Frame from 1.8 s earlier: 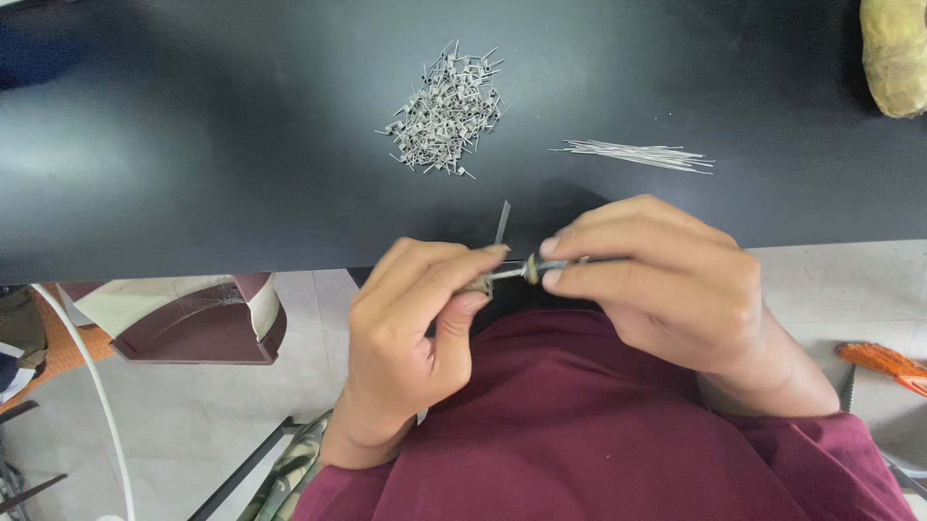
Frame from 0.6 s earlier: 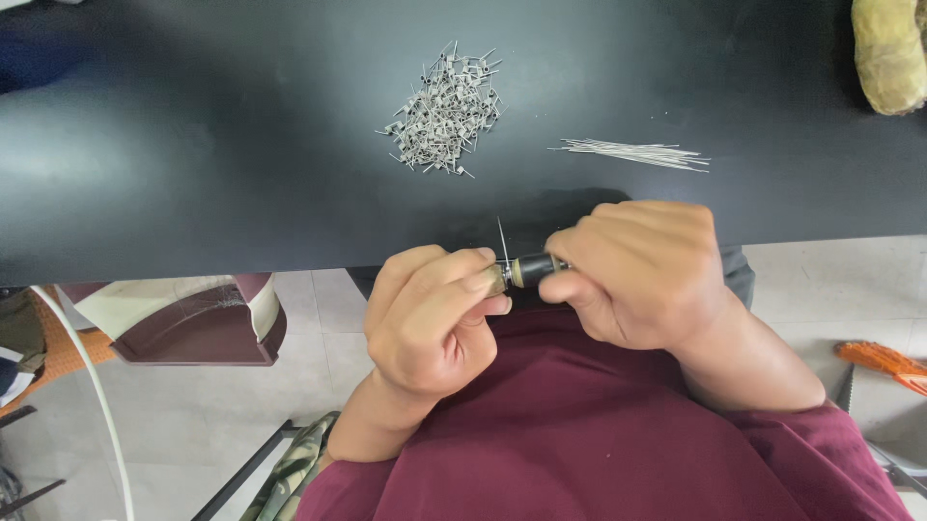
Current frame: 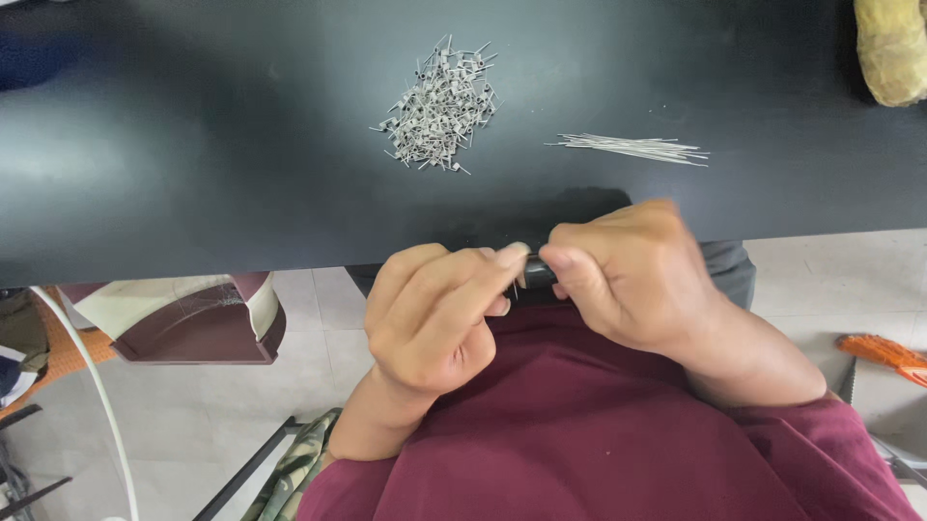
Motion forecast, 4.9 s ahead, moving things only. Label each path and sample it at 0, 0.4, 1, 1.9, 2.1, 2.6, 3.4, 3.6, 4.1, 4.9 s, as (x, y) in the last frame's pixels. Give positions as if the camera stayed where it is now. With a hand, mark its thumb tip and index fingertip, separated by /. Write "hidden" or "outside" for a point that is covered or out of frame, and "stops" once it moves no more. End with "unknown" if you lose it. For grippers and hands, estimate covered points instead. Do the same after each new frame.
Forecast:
wooden-handled mandrel tool: (500, 278) (486, 272) (500, 279) (412, 235) (449, 262) (497, 315) (485, 299) (478, 292) (496, 327) (477, 297)
black cylindrical winding tool: (539, 269) (532, 263) (546, 264) hidden hidden hidden (612, 251) (556, 271) (540, 304) (525, 277)
thin metal wire: (516, 284) (500, 256) (519, 266) hidden hidden hidden hidden hidden hidden hidden
thin metal wire: hidden hidden hidden hidden hidden hidden (512, 225) (497, 219) (530, 358) (505, 329)
left hand: (459, 265)/(512, 257) (467, 282)/(469, 277) (493, 271)/(483, 317) (417, 239)/(424, 189) (444, 274)/(468, 222) (493, 324)/(531, 267) (471, 293)/(504, 266) (459, 283)/(497, 256) (488, 346)/(516, 287) (467, 299)/(486, 279)
right hand: (556, 251)/(586, 291) (547, 281)/(543, 246) (555, 266)/(580, 291) (599, 130)/(617, 161) (603, 140)/(618, 159) (538, 327)/(539, 324) (602, 256)/(571, 244) (564, 281)/(553, 283) (543, 332)/(558, 305) (563, 262)/(540, 262)

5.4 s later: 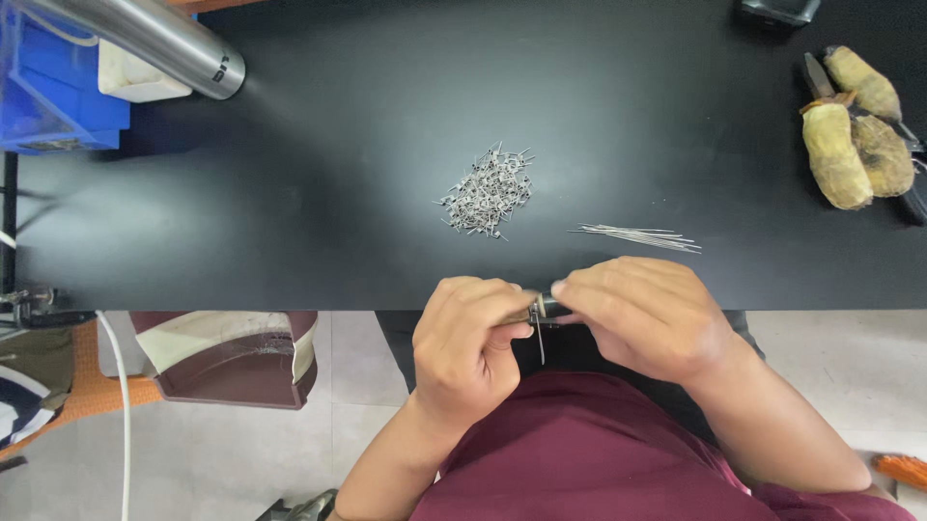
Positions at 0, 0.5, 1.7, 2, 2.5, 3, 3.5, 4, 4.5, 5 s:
wooden-handled mandrel tool: (521, 314) (508, 311) (455, 268) (443, 258) (505, 330) (512, 355) (504, 326) (512, 335) (516, 333) (520, 329)
black cylindrical winding tool: (556, 305) (547, 301) hidden hidden hidden hidden (583, 301) (551, 323) (550, 331) (548, 320)
thin metal wire: hidden hidden hidden hidden (573, 304) (536, 367) (516, 272) (528, 290) (541, 378) (534, 357)
left hand: (524, 316)/(534, 297) (510, 317)/(522, 295) (481, 244)/(465, 235) (444, 248)/(443, 231) (497, 333)/(523, 298) (512, 359)/(541, 322) (492, 326)/(515, 302) (508, 329)/(528, 310) (509, 334)/(503, 341) (509, 324)/(515, 324)
right hand: (566, 300)/(558, 297) (566, 284)/(552, 297) (627, 239)/(629, 211) (618, 215)/(626, 238) (590, 275)/(581, 298) (556, 345)/(542, 357) (591, 305)/(573, 292) (562, 325)/(551, 332) (578, 305)/(564, 317) (579, 297)/(567, 314)

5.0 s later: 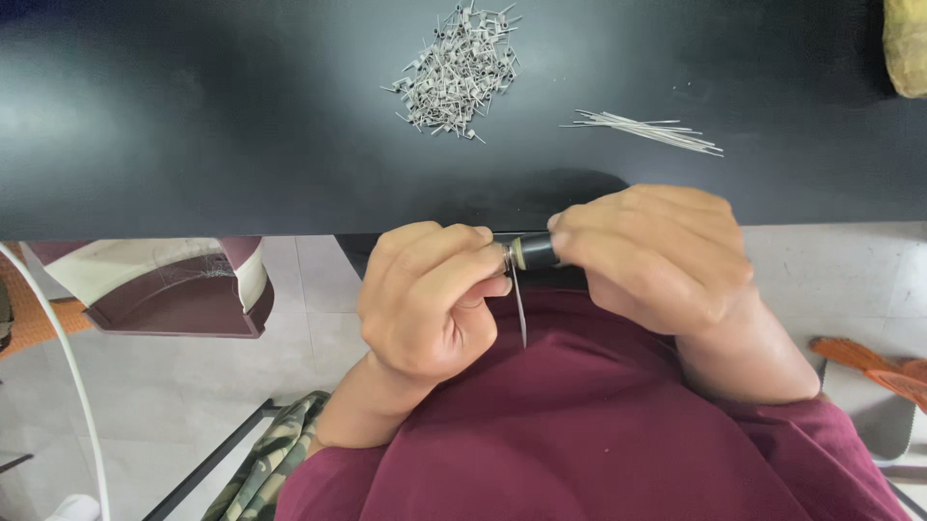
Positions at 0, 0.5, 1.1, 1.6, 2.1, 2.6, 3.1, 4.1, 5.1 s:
wooden-handled mandrel tool: (501, 263) (506, 262) (496, 247) (500, 244) (455, 175) (422, 202) (464, 241) (496, 298) (488, 263)
black cylindrical winding tool: (537, 252) (542, 250) (545, 240) (549, 228) (665, 140) hidden hidden hidden (573, 245)
thin metal wire: (519, 300) (520, 291) (515, 231) (520, 231) hidden hidden hidden hidden hidden
thin metal wire: hidden hidden hidden hidden hidden hidden hidden (524, 313) (507, 193)
left hand: (487, 259)/(495, 257) (483, 264)/(504, 247) (492, 242)/(489, 253) (479, 242)/(462, 290) (466, 173)/(457, 156) (423, 209)/(433, 162) (464, 247)/(488, 210) (496, 309)/(531, 261) (479, 271)/(505, 231)
right hand: (579, 223)/(561, 242) (581, 226)/(558, 236) (568, 256)/(570, 237) (564, 231)/(564, 240) (626, 133)/(641, 138) (621, 105)/(637, 137) (629, 96)/(638, 132) (560, 273)/(527, 300) (587, 234)/(567, 261)

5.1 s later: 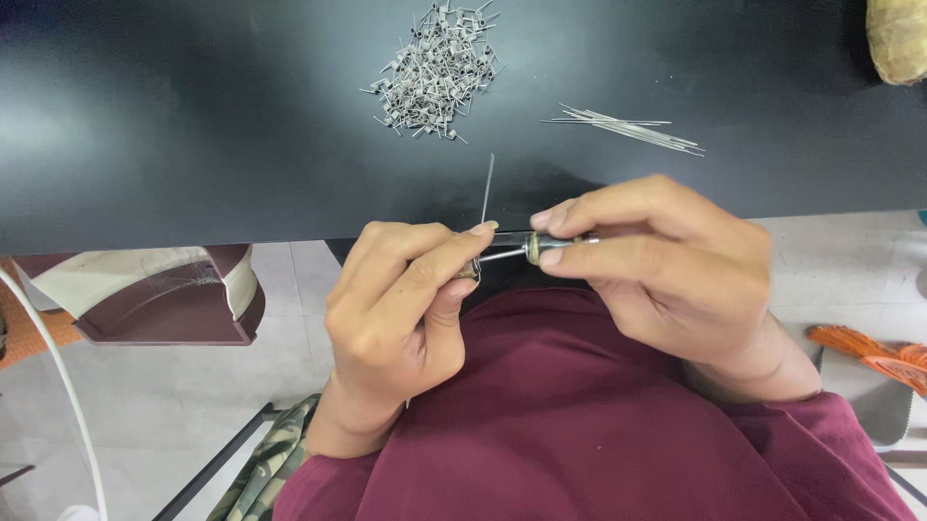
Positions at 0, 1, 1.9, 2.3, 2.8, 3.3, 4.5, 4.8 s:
wooden-handled mandrel tool: (469, 268) (497, 259) (490, 252) (487, 248) (498, 252) (446, 180) (478, 297) (476, 299)
black cylindrical winding tool: (556, 246) (537, 246) (540, 247) (533, 240) (541, 237) (641, 138) (615, 266) (608, 300)
thin metal wire: (487, 195) (508, 282) (514, 270) (503, 231) (518, 236) hidden hidden hidden
left hand: (459, 277)/(486, 234) (468, 252)/(506, 233) (476, 236)/(517, 230) (479, 246)/(476, 253) (489, 248)/(469, 290) (460, 182)/(455, 174) (474, 306)/(513, 242) (476, 308)/(509, 247)
right hand: (570, 235)/(550, 263) (516, 297)/(520, 205) (561, 222)/(581, 273) (555, 253)/(561, 236) (553, 225)/(566, 258) (612, 142)/(622, 133) (544, 273)/(514, 303) (523, 286)/(514, 299)

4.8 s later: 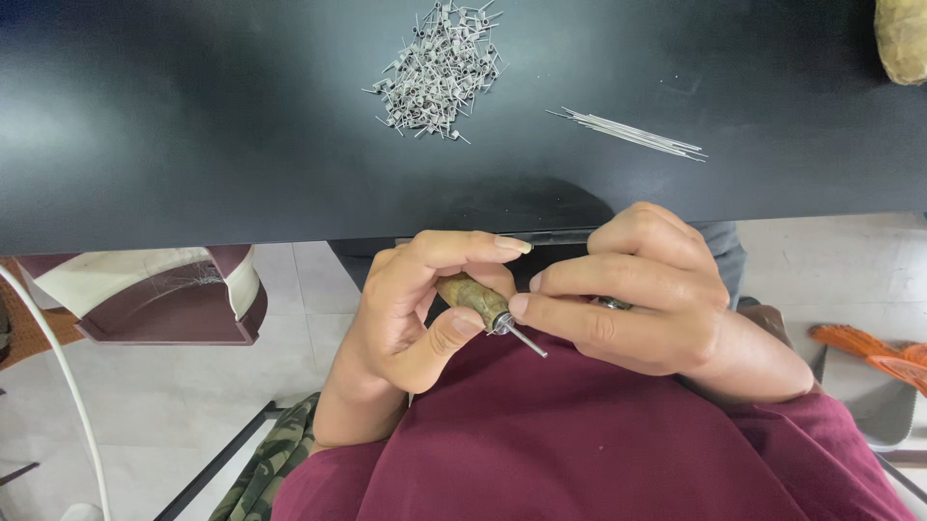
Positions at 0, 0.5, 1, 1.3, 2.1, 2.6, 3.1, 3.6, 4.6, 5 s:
wooden-handled mandrel tool: (478, 301) (469, 260) (479, 260) (511, 274) (490, 259) (503, 257) (500, 254) (503, 244) (458, 220) (266, 204)
black cylindrical winding tool: (611, 302) (574, 234) (547, 243) (547, 262) (534, 252) (540, 250) (536, 245) (544, 237) hidden hidden
thin metal wire: (508, 317) (487, 181) (501, 200) (536, 318) (507, 294) (516, 290) (510, 274) (519, 252) (487, 207) (283, 160)
left hand: (477, 310)/(511, 249) (449, 247)/(486, 224) (471, 262)/(501, 231) (504, 281)/(522, 240) (479, 263)/(474, 266) (475, 257)/(497, 248) (469, 250)/(498, 244) (484, 236)/(499, 234) (464, 229)/(433, 217) (277, 173)/(257, 164)
right hand: (526, 287)/(516, 301) (564, 232)/(559, 222) (553, 235)/(531, 256) (558, 277)/(566, 265) (540, 267)/(543, 230) (559, 222)/(550, 229) (572, 204)/(550, 223) (540, 246)/(529, 217) (594, 124)/(617, 102) (618, 102)/(629, 133)

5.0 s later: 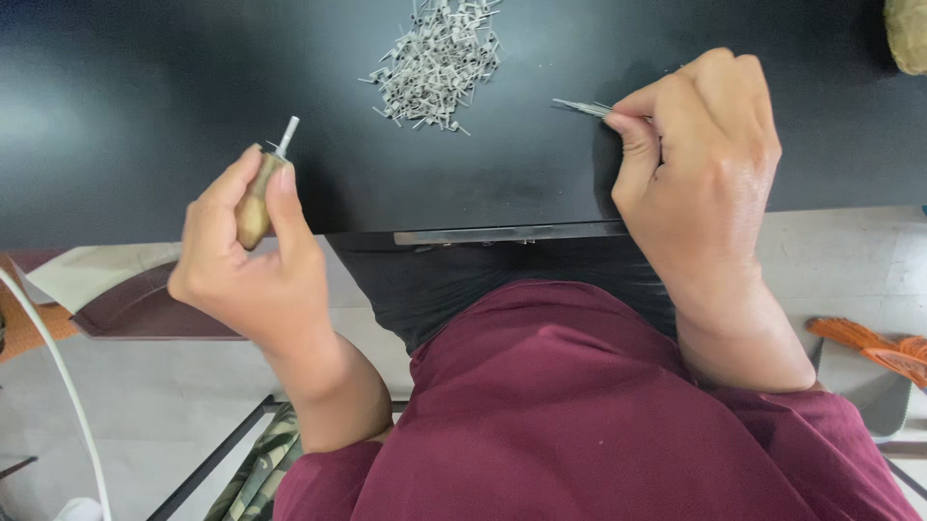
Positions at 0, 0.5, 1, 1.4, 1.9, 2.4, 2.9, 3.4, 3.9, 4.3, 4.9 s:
wooden-handled mandrel tool: (261, 195) (265, 215) (474, 294) (478, 305) (471, 301) (462, 268) (490, 278) (495, 274) (501, 269) (490, 265) (495, 261)
black cylindrical winding tool: hidden hidden hidden hidden (606, 295) (549, 243) (526, 265) (546, 270) (542, 264) (540, 256) (545, 252)
thin metal wire: (278, 149) (279, 100) stops
thin metal wire: hidden hidden (526, 301) (508, 318) (500, 312) (477, 187) (524, 239) (520, 297) (518, 283) (504, 243) (514, 245)
left hand: (272, 163)/(252, 154) (260, 210)/(257, 165) (468, 303)/(507, 257) (476, 315)/(517, 272) (473, 316)/(502, 265) (446, 271)/(476, 233) (486, 283)/(507, 247) (492, 271)/(511, 267) (485, 261)/(504, 257) (482, 263)/(479, 273) (488, 251)/(484, 266)
right hand: (622, 90)/(634, 122) (638, 88)/(635, 117) (548, 286)/(538, 285) (533, 283)/(514, 309) (525, 273)/(505, 296) (553, 247)/(554, 249) (563, 291)/(532, 269) (568, 277)/(589, 275) (563, 262)/(606, 272) (549, 279)/(550, 235) (566, 273)/(582, 248)

